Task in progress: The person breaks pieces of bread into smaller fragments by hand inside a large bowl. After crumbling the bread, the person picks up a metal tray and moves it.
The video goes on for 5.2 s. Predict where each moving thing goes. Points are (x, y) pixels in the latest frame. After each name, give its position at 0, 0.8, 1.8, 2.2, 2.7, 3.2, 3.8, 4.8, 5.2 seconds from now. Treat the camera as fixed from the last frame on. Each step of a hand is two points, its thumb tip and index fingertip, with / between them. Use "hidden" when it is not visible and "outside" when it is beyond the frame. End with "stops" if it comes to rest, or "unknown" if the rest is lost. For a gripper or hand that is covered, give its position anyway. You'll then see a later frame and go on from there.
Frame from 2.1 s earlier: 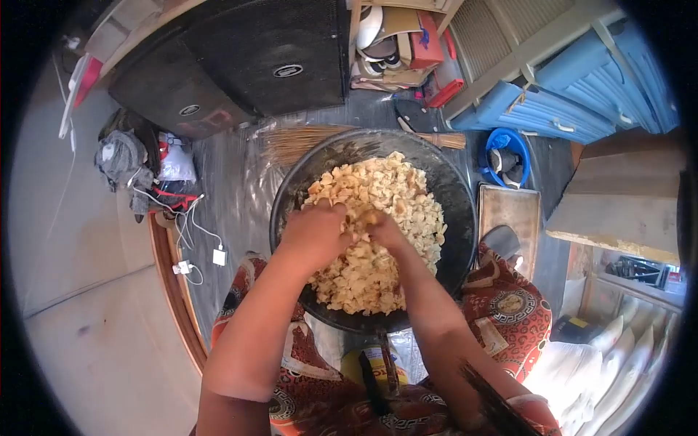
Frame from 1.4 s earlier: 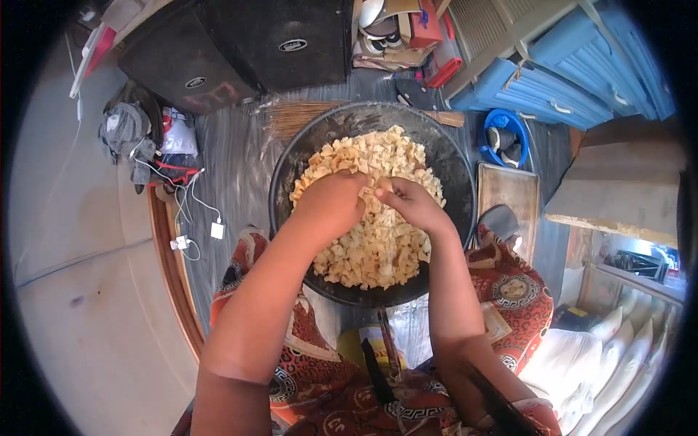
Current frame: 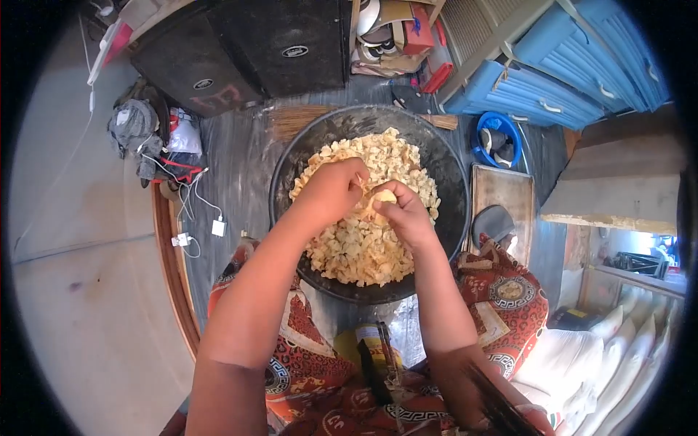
pale bread piece: (380, 202) (404, 201) (402, 180) (404, 182) (408, 174) (406, 172) (398, 162) (397, 185) (416, 183)
left hand: (356, 193)/(359, 175) (395, 201)/(401, 186) (397, 192)/(395, 182) (386, 193)/(394, 176) (394, 185)/(396, 177) (397, 179)/(391, 178) (374, 160)/(369, 165) (396, 181)/(393, 177) (356, 168)/(361, 156)
right hand: (372, 206)/(372, 194) (406, 194)/(403, 183) (406, 193)/(406, 184) (396, 196)/(398, 181) (401, 181)/(405, 176) (408, 178)/(410, 175) (410, 175)/(411, 164) (403, 191)/(405, 181) (414, 195)/(413, 180)

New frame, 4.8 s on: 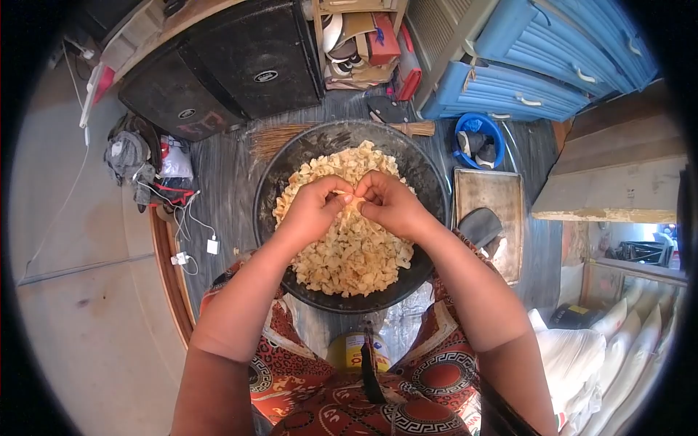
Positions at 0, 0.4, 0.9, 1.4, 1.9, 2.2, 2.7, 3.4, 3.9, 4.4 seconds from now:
pale bread piece: (351, 203) (372, 198) hidden hidden hidden hidden hidden hidden hidden hidden
handful of bread pieces: hidden hidden hidden hidden (349, 191) (360, 200) (376, 189) (361, 185) hidden hidden
left hand: (350, 199)/(348, 195) (316, 188)/(322, 176) (346, 231)/(345, 215) (350, 282)/(366, 264) (354, 199)/(348, 190) (363, 199)/(363, 180) (382, 201)/(379, 162) (364, 197)/(370, 170) (361, 205)/(360, 194) (385, 232)/(389, 213)
right hand: (358, 208)/(359, 198) (370, 210)/(368, 195) (384, 189)/(382, 171) (409, 181)/(408, 167) (420, 185)/(419, 170) (411, 202)/(410, 184) (399, 195)/(398, 185) (398, 200)/(397, 189) (418, 191)/(417, 177) (424, 199)/(424, 184)

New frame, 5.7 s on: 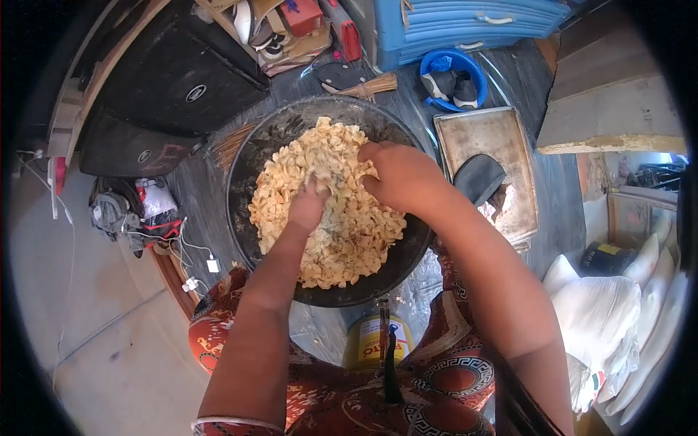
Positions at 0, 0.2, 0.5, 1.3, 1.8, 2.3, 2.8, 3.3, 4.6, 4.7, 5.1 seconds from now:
clump of bread pieces: hidden hidden hidden hidden hidden hidden hidden (298, 227) (245, 203) (255, 202) (256, 201)
left hand: (321, 207)/(329, 192) (322, 193)/(318, 173) (310, 197)/(306, 173) (343, 202)/(346, 194) (328, 201)/(328, 198) (359, 257)/(364, 242) (353, 261)/(355, 248) (296, 216)/(308, 202) (253, 206)/(255, 192) (263, 213)/(266, 195) (262, 196)/(264, 190)
right hand: (372, 181)/(370, 163) (365, 183)/(363, 166) (352, 190)/(350, 168) (361, 187)/(360, 165) (365, 187)/(364, 169) (371, 192)/(370, 175) unknown

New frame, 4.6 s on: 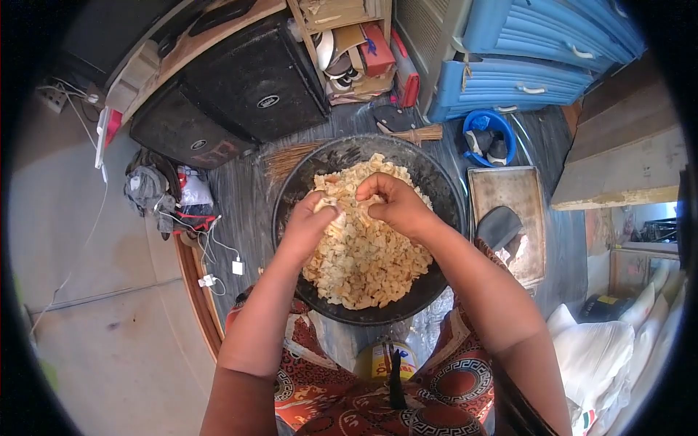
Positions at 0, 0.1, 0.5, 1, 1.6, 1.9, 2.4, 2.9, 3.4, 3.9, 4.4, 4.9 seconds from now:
clump of bread pieces: (329, 207) (338, 208) (339, 207) (352, 208) (340, 206) (339, 209) (353, 199) (341, 200) (354, 205) (353, 195) (368, 193) (378, 197)
left hand: (336, 211)/(340, 200) (344, 218)/(348, 205) (346, 204)/(345, 201) (345, 216)/(350, 189) (341, 198)/(349, 194) (334, 214)/(336, 181) (346, 202)/(347, 194) (338, 209)/(334, 180) (330, 205)/(329, 197) (329, 205)/(335, 198) (345, 211)/(342, 198) (325, 217)/(332, 204)
right hand: (368, 210)/(360, 196) (367, 212)/(358, 198) (355, 211)/(356, 202) (363, 206)/(359, 194) (350, 221)/(346, 194) (361, 215)/(351, 183) (356, 201)/(357, 195) (347, 221)/(347, 197) (362, 215)/(351, 207) (375, 202)/(353, 189) (377, 202)/(367, 193) (381, 205)/(374, 195)

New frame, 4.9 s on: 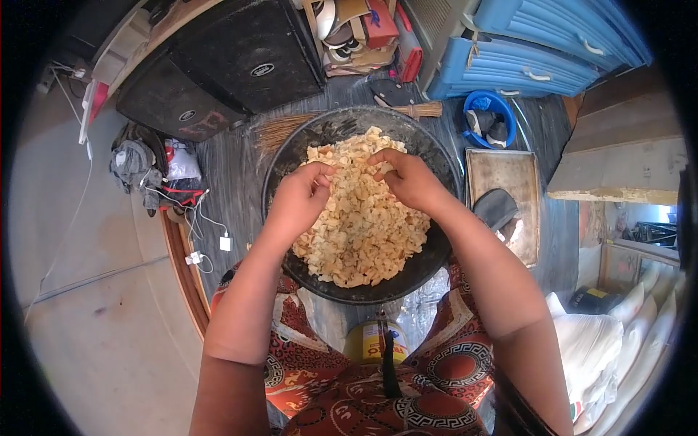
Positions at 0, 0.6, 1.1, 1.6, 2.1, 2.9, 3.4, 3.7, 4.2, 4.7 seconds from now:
clump of bread pieces: (378, 169) (378, 168) (378, 169) (377, 171) (376, 171) (376, 171) (375, 170) (375, 171) (370, 171) (369, 186)
right hand: (382, 178)/(374, 166) (382, 176)/(374, 166) (382, 178)/(374, 166) (381, 180)/(373, 168) (381, 181)/(372, 168) (382, 180)/(372, 169) (382, 180)/(372, 169) (381, 180)/(373, 168) (368, 179)/(376, 175) (375, 184)/(367, 184)

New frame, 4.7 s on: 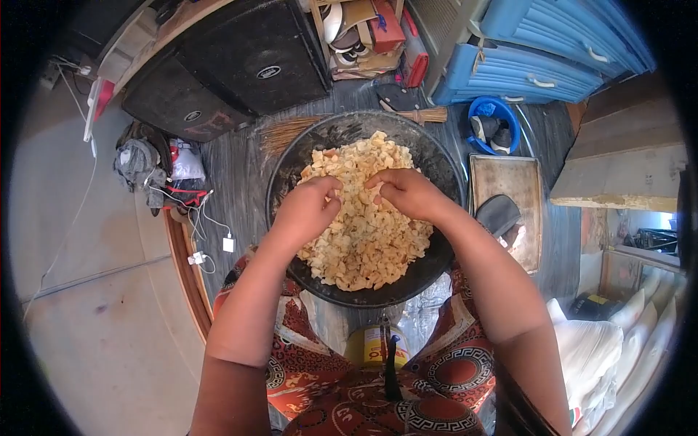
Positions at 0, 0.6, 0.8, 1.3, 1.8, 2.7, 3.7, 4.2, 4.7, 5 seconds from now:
clump of bread pieces: (374, 191) (362, 199) (360, 195) (359, 197) (359, 200) (356, 197) (366, 211) hidden hidden hidden
left hand: (337, 201)/(335, 187) (351, 200)/(348, 185) (348, 202)/(351, 186) (361, 196)/(356, 191) (355, 194)/(353, 189) (352, 203)/(354, 193) (356, 215)/(356, 204) stops
right hand: (381, 190)/(372, 189) (374, 206)/(349, 192) (365, 203)/(353, 195) (359, 199)/(352, 197) (367, 202)/(351, 198) (366, 201)/(366, 196) (374, 209)/(355, 185) (373, 209)/(354, 188) (373, 210)/(355, 190) (372, 210)/(358, 192)

